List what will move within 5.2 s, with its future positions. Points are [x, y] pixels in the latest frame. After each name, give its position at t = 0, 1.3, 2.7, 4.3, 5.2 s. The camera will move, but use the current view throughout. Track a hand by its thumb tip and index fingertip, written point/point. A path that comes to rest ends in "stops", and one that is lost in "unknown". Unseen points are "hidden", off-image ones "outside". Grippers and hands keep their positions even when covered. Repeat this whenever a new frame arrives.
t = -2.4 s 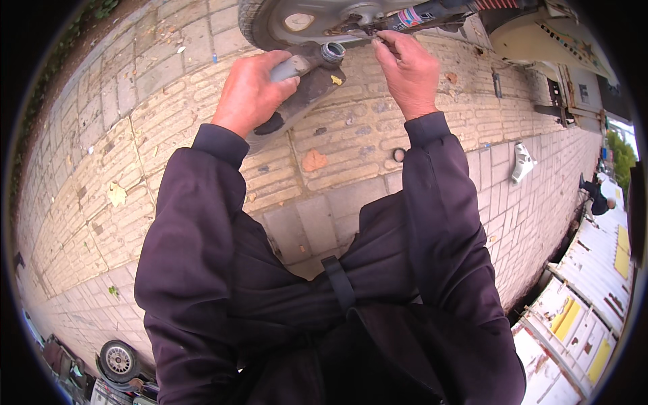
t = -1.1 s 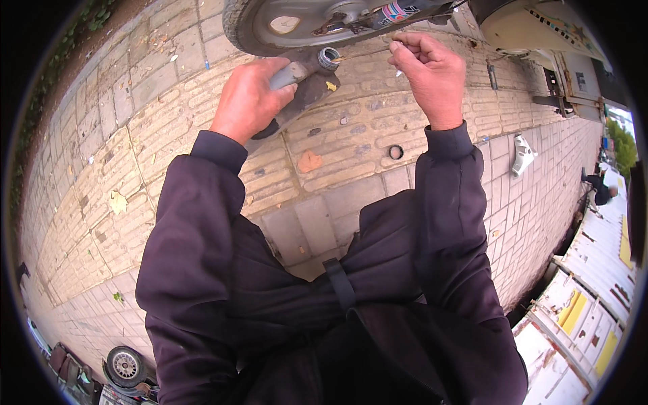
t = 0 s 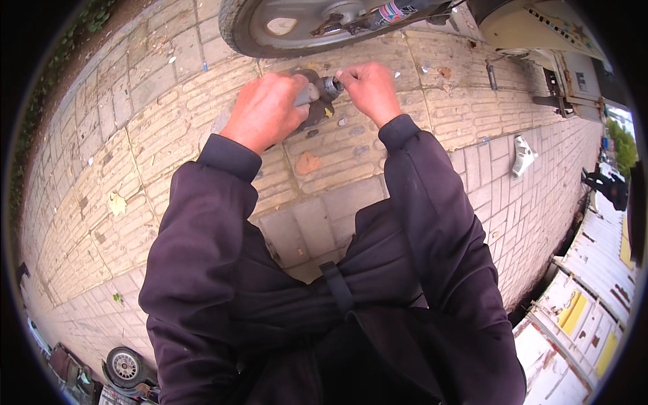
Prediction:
gray plastic oil jug: [302, 106] [286, 99] [278, 98] [270, 111] [277, 101]
thin wooden stick: [338, 81] [361, 57] [325, 28] [340, 32] [335, 31]
left hand: [302, 106]/[299, 90] [279, 89]/[274, 65] [272, 86]/[267, 67] [259, 87]/[253, 67] [271, 83]/[265, 64]
right hand: [337, 73]/[342, 77] [408, 49]/[404, 53] [340, 29]/[341, 21] [347, 34]/[350, 32] [359, 28]/[359, 26]

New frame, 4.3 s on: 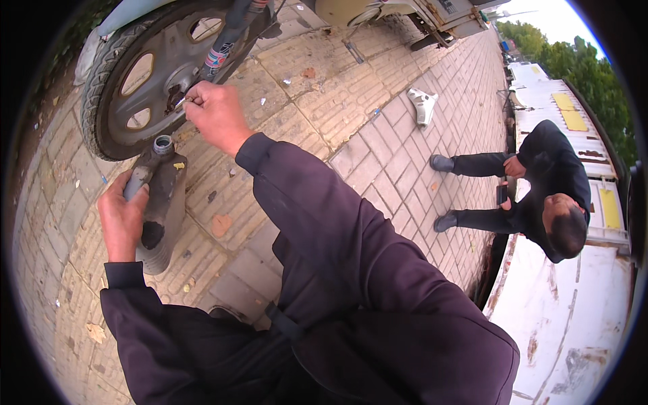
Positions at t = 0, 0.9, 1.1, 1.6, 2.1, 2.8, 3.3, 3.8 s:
thin wooden stick: [180, 103] [177, 105] [179, 101] [177, 104] [178, 105] [181, 104] [195, 82] [208, 74]
right hand: [186, 102]/[189, 98] [193, 91]/[194, 88] [194, 90]/[194, 87] [191, 93]/[192, 90] [190, 95]/[191, 91] [199, 91]/[199, 87] [221, 66]/[222, 61] [236, 61]/[238, 57]

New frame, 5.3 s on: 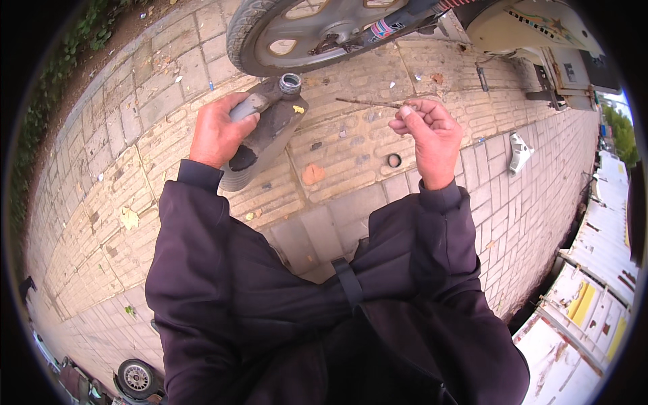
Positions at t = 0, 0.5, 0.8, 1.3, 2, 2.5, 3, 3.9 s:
gray plastic oil jug: [263, 124] [262, 125] [262, 126] [282, 126] [274, 125] [275, 127] [264, 179] [37, 301]
thin wooden stick: [370, 102] [363, 114] [363, 111] [366, 111] [358, 121] [381, 134] [389, 147] outside
left hand: [257, 116]/[252, 98] [253, 123]/[250, 102] [259, 128]/[256, 106] [273, 130]/[270, 113] [272, 129]/[269, 106] [277, 138]/[273, 113] [268, 204]/[253, 174] unknown
right hand: [405, 108]/[404, 102] [388, 109]/[387, 107] [392, 109]/[390, 107] [393, 101]/[391, 101] [383, 113]/[382, 111] [405, 134]/[404, 131] [410, 161]/[412, 153] [577, 57]/[534, 43]

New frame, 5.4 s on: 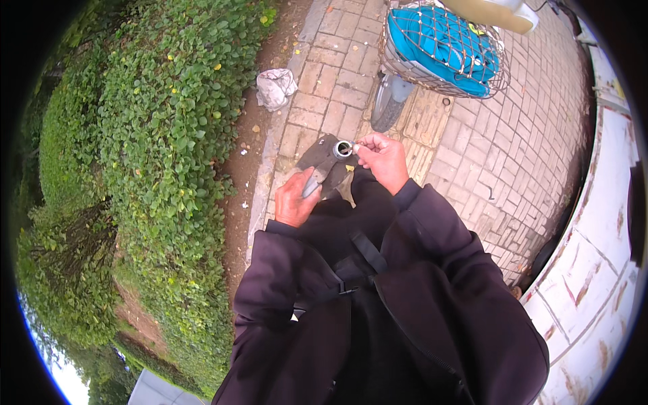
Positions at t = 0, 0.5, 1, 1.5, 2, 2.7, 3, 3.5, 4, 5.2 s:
gray plastic oil jug: [322, 172] [292, 110] [294, 77] [294, 75] [315, 63] [337, 60] [340, 70] [345, 81] [345, 79] [347, 75]
thin wooden stick: [351, 150] [338, 108] [338, 90] [333, 87] [349, 72] [361, 70] [361, 84] [366, 94] [371, 96] [380, 89]
left hand: [320, 188]/[312, 168] [291, 131]/[296, 109] [291, 98]/[301, 79] [291, 92]/[301, 76] [316, 74]/[323, 63] [333, 67]/[342, 60] [335, 75]/[345, 70] [339, 84]/[348, 80] [338, 82]/[347, 77] [343, 77]/[350, 71]
right hand: [356, 147]/[356, 147] [341, 107]/[342, 107] [339, 91]/[340, 91] [334, 86]/[336, 87] [351, 72]/[352, 72] [361, 71]/[362, 71] [360, 84]/[361, 86] [369, 96]/[369, 97] [381, 106]/[382, 105] [386, 99]/[389, 99]

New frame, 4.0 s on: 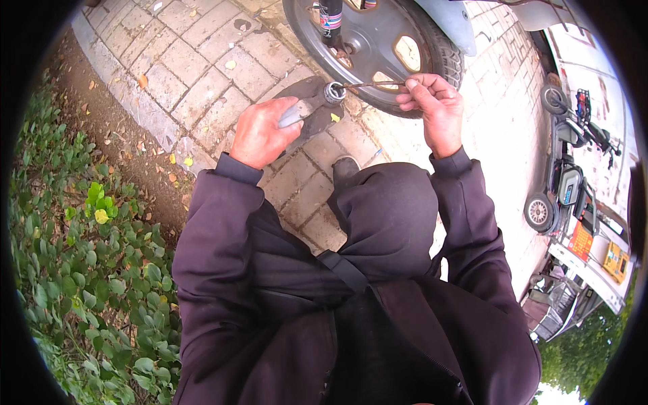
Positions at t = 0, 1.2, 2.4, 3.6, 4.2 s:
thin wooden stick: [373, 84] [370, 59] [368, 56] [360, 72] [338, 84]
left hand: [298, 125]/[294, 101] [291, 110]/[283, 90] [286, 110]/[279, 90] [292, 118]/[286, 95] [301, 121]/[295, 96]
right hand: [411, 83]/[406, 80] [404, 65]/[404, 60] [407, 62]/[406, 58] [386, 66]/[386, 64] [342, 86]/[343, 84]

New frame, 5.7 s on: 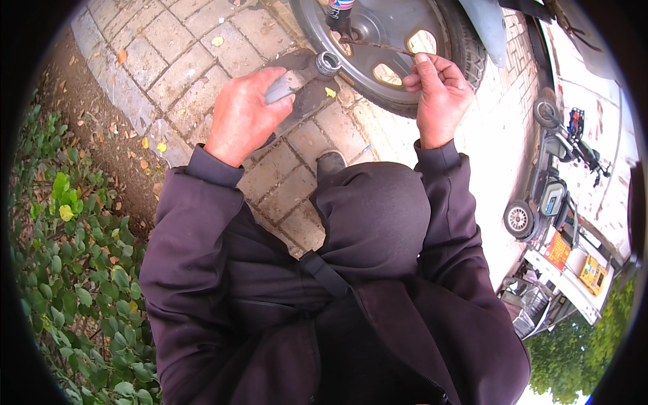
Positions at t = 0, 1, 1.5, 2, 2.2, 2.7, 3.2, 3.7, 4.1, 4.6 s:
gray plastic oil jug: [289, 89] [287, 88] [287, 88] [287, 97] [277, 96] [267, 94] [270, 89] [291, 82] [293, 76] [289, 75]
thin wooden stick: [381, 47] [382, 43] [384, 44] [343, 66] [329, 76] [310, 83] [315, 80] [348, 67] [384, 50] [381, 43]
left hand: [287, 98]/[281, 72] [287, 98]/[279, 72] [286, 98]/[279, 72] [287, 110]/[284, 81] [280, 113]/[280, 85] [277, 110]/[281, 86] [281, 105]/[284, 80] [292, 94]/[293, 69] [294, 87]/[293, 62] [292, 84]/[284, 73]
right hand: [422, 58]/[419, 58] [422, 55]/[421, 54] [425, 55]/[426, 53] [356, 61]/[356, 63] [342, 72]/[340, 74] [314, 83]/[314, 84] [317, 82]/[317, 83] [368, 66]/[367, 66] [425, 62]/[425, 63] [417, 58]/[420, 57]

